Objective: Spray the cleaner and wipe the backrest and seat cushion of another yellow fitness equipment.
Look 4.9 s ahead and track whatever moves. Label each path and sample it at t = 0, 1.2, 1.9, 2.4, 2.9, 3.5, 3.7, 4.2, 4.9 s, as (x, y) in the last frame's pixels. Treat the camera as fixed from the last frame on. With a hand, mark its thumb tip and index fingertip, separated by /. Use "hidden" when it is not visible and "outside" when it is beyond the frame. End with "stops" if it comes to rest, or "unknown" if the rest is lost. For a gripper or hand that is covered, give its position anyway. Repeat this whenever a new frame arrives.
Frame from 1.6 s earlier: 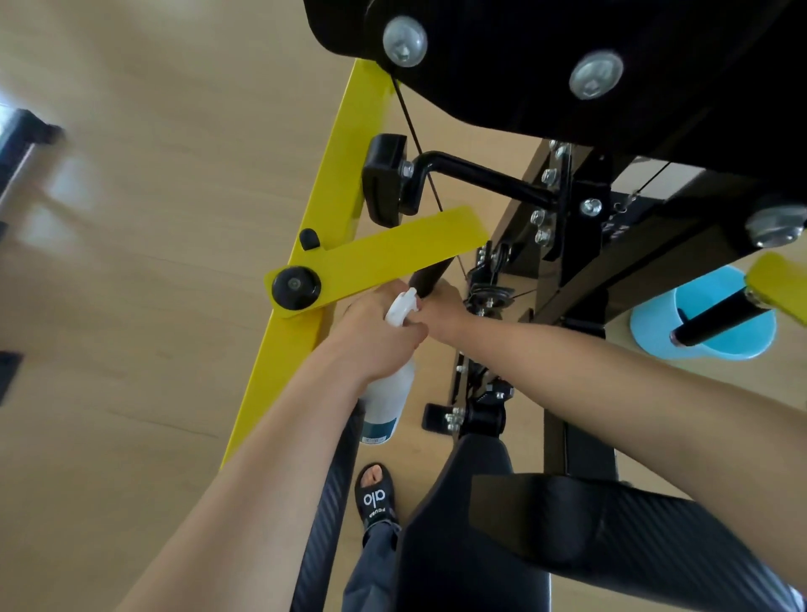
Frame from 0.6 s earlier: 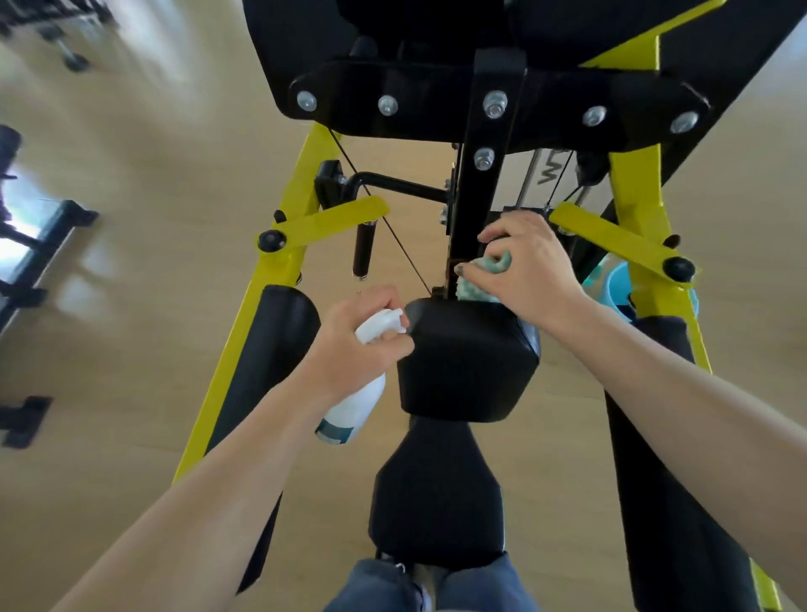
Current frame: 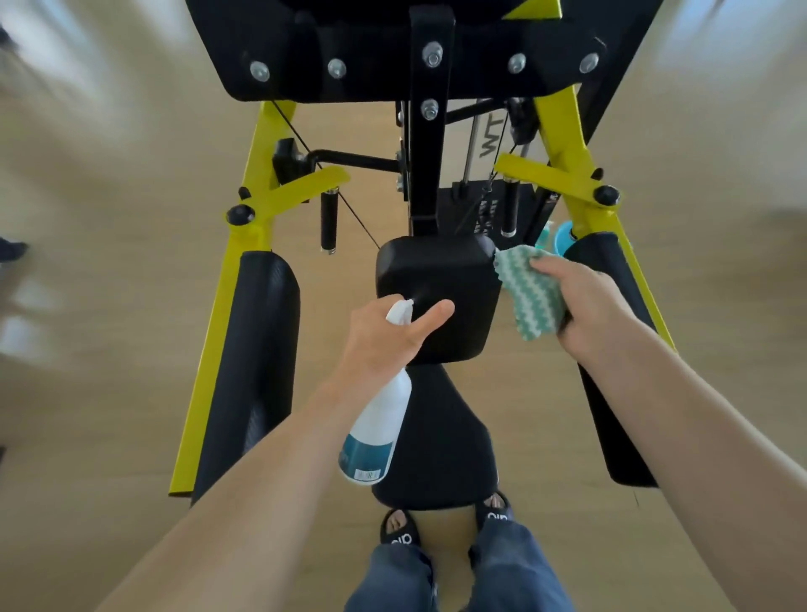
white spray bottle with teal label: (382, 410) (366, 441) (327, 408) (340, 402) (323, 409) (359, 370) (368, 360) (365, 362) (348, 381)
green and white striped cloth: (530, 290) (435, 260) (407, 232) (434, 276) (403, 243) (411, 299) (401, 300) (473, 268) (447, 259)
left hand: (451, 300)/(404, 329) (389, 315)/(358, 322) (348, 285)/(330, 331) (357, 275)/(345, 321) (336, 283)/(322, 328) (367, 246)/(378, 278) (367, 233)/(374, 282) (381, 231)/(363, 276) (358, 246)/(359, 292)
right hand: (524, 264)/(523, 265) (410, 312)/(395, 267) (375, 288)/(381, 288) (429, 266)/(420, 230) (382, 295)/(390, 300) (391, 272)/(396, 237) (378, 261)/(382, 252) (517, 259)/(484, 258) (407, 278)/(396, 236)

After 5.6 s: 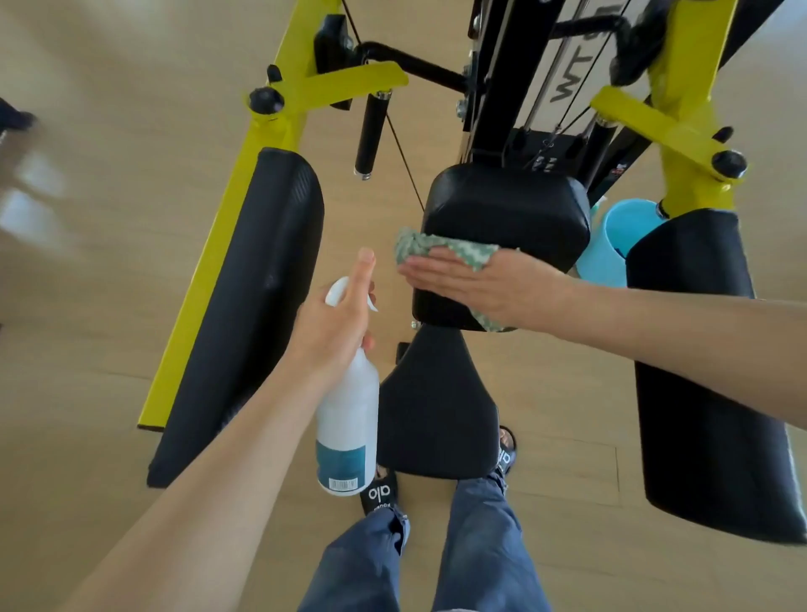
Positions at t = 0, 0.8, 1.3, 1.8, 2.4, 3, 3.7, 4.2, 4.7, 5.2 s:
white spray bottle with teal label: (348, 404) (391, 372) (417, 340) (410, 343) (389, 357) (297, 404) (310, 440) (317, 437) (250, 477) (217, 488)
green and white striped cloth: (456, 255) (509, 276) (508, 240) (545, 317) (456, 324) (473, 268) (433, 243) (423, 236) (282, 272) (272, 198)
left hand: (366, 246)/(372, 302) (422, 216)/(422, 280) (450, 184)/(438, 192) (449, 190)/(454, 198) (418, 214)/(427, 253) (316, 229)/(314, 297) (309, 287)/(299, 322) (303, 242)/(291, 324) (176, 241)/(206, 326) (119, 240)/(198, 331)
right hand: (478, 282)/(419, 280) (545, 301)/(502, 294) (565, 211)/(581, 173) (521, 309)/(520, 301) (429, 288)/(412, 300) (478, 249)/(446, 238) (451, 226)/(410, 225) (441, 211)/(399, 215) (272, 299)/(272, 245) (283, 185)/(279, 128)

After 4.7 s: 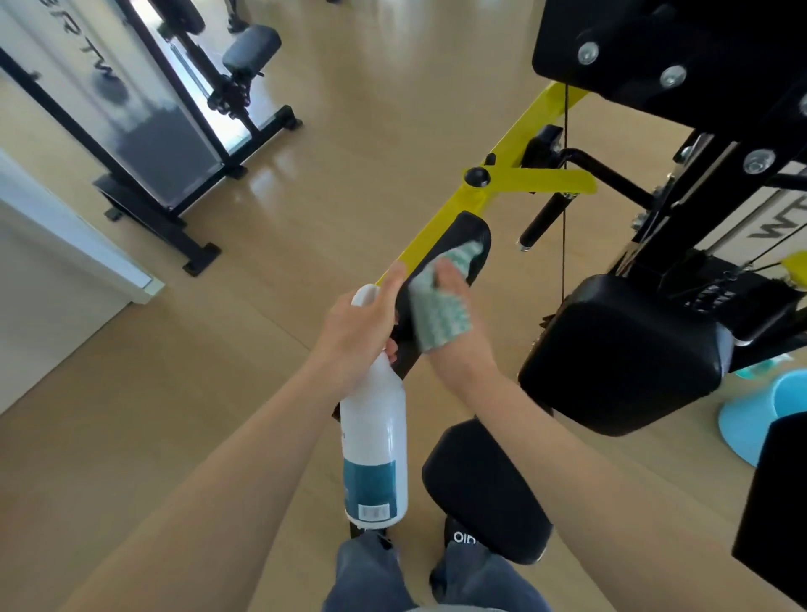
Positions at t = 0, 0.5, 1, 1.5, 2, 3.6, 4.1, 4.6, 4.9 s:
white spray bottle with teal label: (373, 423) (349, 420) (347, 418) (345, 418) (342, 415) (346, 405) (348, 409) (347, 413) (345, 415)
green and white striped cloth: (441, 300) (451, 244) (438, 259) (422, 307) (445, 270) (482, 257) (453, 232) (488, 222) (492, 254)
left hand: (401, 260)/(389, 316) (366, 246)/(378, 316) (370, 250)/(388, 319) (379, 252)/(391, 317) (391, 252)/(393, 332) (396, 253)/(390, 316) (400, 251)/(395, 316) (401, 251)/(388, 306) (400, 251)/(390, 309)
right hand: (428, 316)/(442, 279) (464, 239)/(479, 200) (444, 253)/(457, 221) (414, 312)/(446, 271) (456, 267)/(476, 272) (466, 256)/(451, 264) (457, 231)/(474, 219) (479, 225)/(464, 229) (482, 251)/(455, 248)

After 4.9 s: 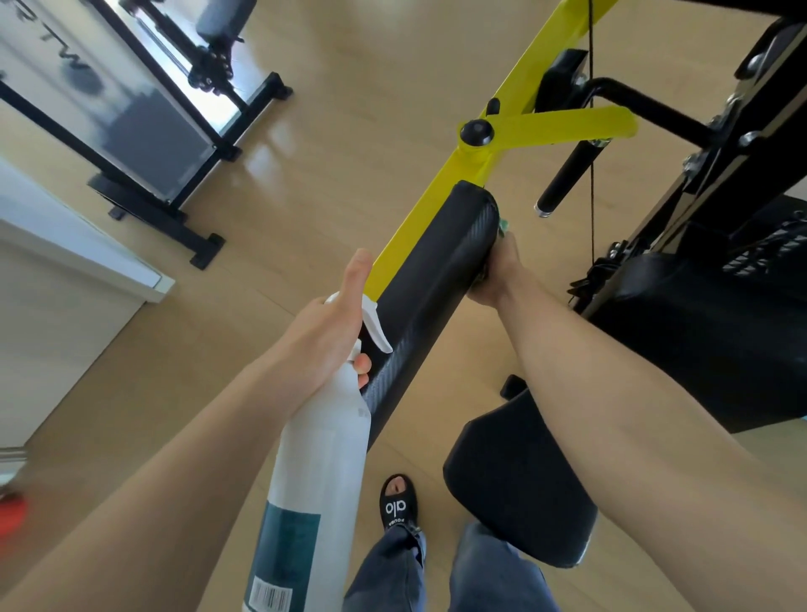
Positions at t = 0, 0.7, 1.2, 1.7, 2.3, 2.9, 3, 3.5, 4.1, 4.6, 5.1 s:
white spray bottle with teal label: (318, 473) (313, 471) (259, 482) (198, 484) (186, 504) (160, 536) (164, 536) (180, 542) (221, 518) (219, 514) (220, 566)
green and white striped cloth: (503, 228) (443, 358) (379, 373) (331, 376) (306, 416) (345, 417) (348, 414) (333, 425) (448, 331) (338, 459) (351, 469)
left hand: (374, 249)/(370, 325) (371, 253)/(375, 337) (285, 252)/(305, 363) (248, 317)/(249, 392) (233, 345)/(235, 401) (195, 375)/(207, 432) (199, 376)/(209, 436) (226, 377)/(229, 443) (279, 347)/(282, 407) (288, 348)/(280, 416) (293, 391)/(303, 435)
right hand: (491, 226)/(457, 226) (417, 338)/(386, 337) (354, 378)/(401, 361) (320, 393)/(375, 348) (277, 436)/(338, 381) (351, 453)/(347, 431) (349, 448)/(349, 429) (385, 460)/(353, 435) (427, 345)/(416, 341) (347, 444)/(327, 416) (357, 467)/(324, 451)

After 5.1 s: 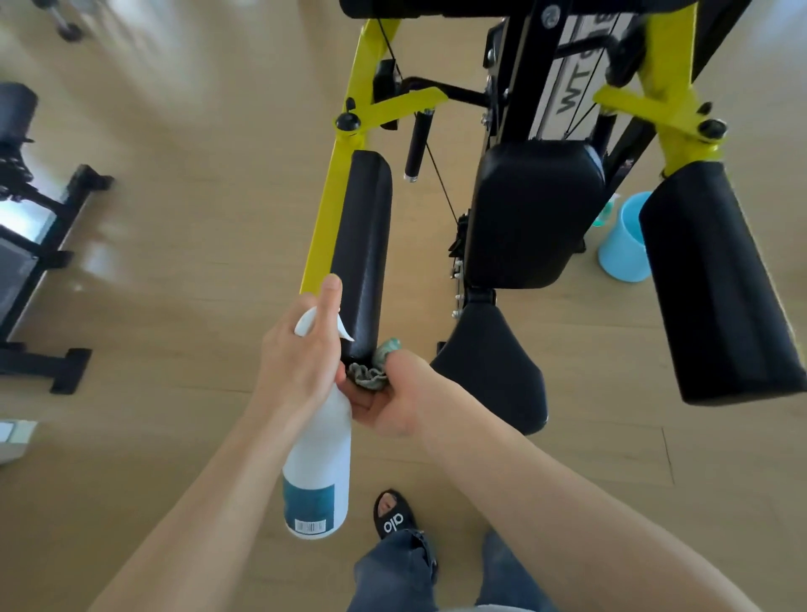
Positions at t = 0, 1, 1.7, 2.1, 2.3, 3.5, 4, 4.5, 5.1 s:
white spray bottle with teal label: (319, 442) (515, 444) (473, 459) (442, 449) (440, 439) (429, 438) stops
green and white striped cloth: (373, 367) (588, 370) (549, 356) (490, 372) (490, 362) (457, 352) (462, 309) (517, 363) (472, 371)
left hand: (325, 275)/(335, 330) (536, 357)/(510, 387) (481, 373)/(465, 398) (456, 375)/(443, 396) (450, 370)/(438, 388) (445, 378)/(441, 387) stops
right hand: (376, 366)/(347, 363) (589, 378)/(579, 384) (561, 363)/(545, 350) (490, 399)/(493, 368) (480, 385)/(484, 363) (460, 378)/(447, 360) (467, 315)/(462, 303) (502, 383)/(515, 367) (471, 398)/(467, 375)

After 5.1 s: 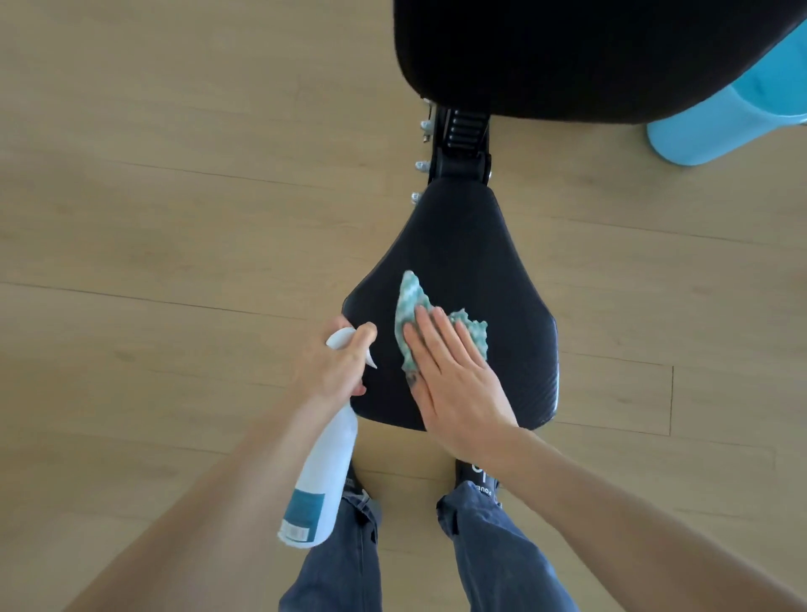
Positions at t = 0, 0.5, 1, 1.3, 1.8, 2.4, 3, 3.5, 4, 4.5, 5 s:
white spray bottle with teal label: (328, 450) (277, 472) (309, 493) (347, 462) (402, 462) (398, 469) (268, 523) (252, 505) (268, 517) (281, 504) outside
green and white striped cloth: (426, 321) (378, 281) (416, 398) (435, 368) (515, 371) (551, 381) (413, 407) (412, 215) (373, 402) (420, 339) (495, 472)
left hand: (366, 324)/(359, 347) (276, 343)/(281, 373) (323, 345)/(324, 374) (367, 319)/(362, 353) (461, 335)/(439, 368) (460, 337)/(436, 367) (302, 363)/(290, 412) (273, 341)/(264, 355) (306, 350)/(295, 387) (331, 342)/(311, 378) (472, 495)/(468, 460)
right hand: (418, 374)/(418, 325) (329, 325)/(345, 321) (434, 450)/(407, 413) (440, 426)/(422, 379) (494, 427)/(496, 379) (575, 379)/(543, 368) (434, 422)/(402, 421) (437, 245)/(423, 244) (370, 465)/(352, 431) (413, 379)/(399, 348) (504, 447)/(496, 454)

